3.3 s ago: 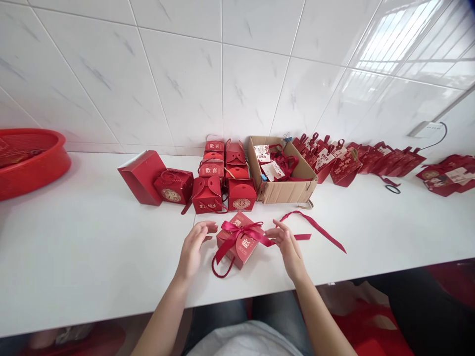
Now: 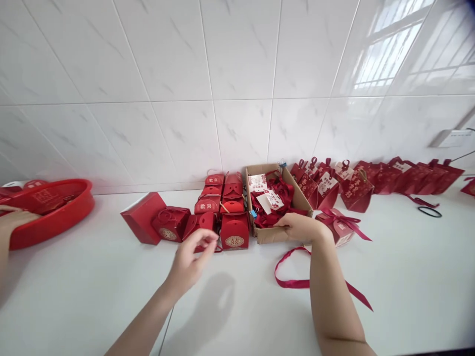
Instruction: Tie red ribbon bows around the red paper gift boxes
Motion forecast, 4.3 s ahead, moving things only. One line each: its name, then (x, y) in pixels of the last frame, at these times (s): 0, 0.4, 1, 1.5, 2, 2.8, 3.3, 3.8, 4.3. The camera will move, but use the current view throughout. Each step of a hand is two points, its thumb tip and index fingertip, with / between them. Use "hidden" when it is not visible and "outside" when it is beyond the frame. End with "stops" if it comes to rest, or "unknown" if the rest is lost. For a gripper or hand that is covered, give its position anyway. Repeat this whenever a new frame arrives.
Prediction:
folded white illustrated card: (270, 201) (275, 201) (209, 228) (252, 299) stops
small printed paper tag: hidden hidden hidden hidden hidden (261, 185) (261, 196) (247, 242) (298, 296)
left hand: (213, 240)/(214, 239) (268, 189)/(275, 187) (224, 192)/(218, 192) (275, 200)/(271, 197) (273, 201)/(270, 198) (253, 173)/(256, 174) (252, 207)/(259, 196) (160, 247)/(140, 227) (145, 218)/(132, 216)

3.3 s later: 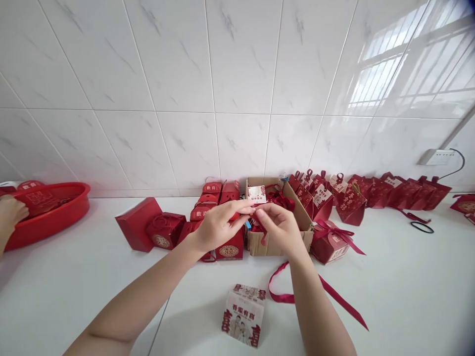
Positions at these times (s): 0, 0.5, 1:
small printed paper tag: (256, 206) (241, 252) (290, 311)
left hand: (247, 216)/(254, 205) (153, 255)/(135, 233) (140, 225)/(127, 222)
right hand: (260, 210)/(255, 214) (230, 265)/(224, 253) (283, 317)/(275, 300)

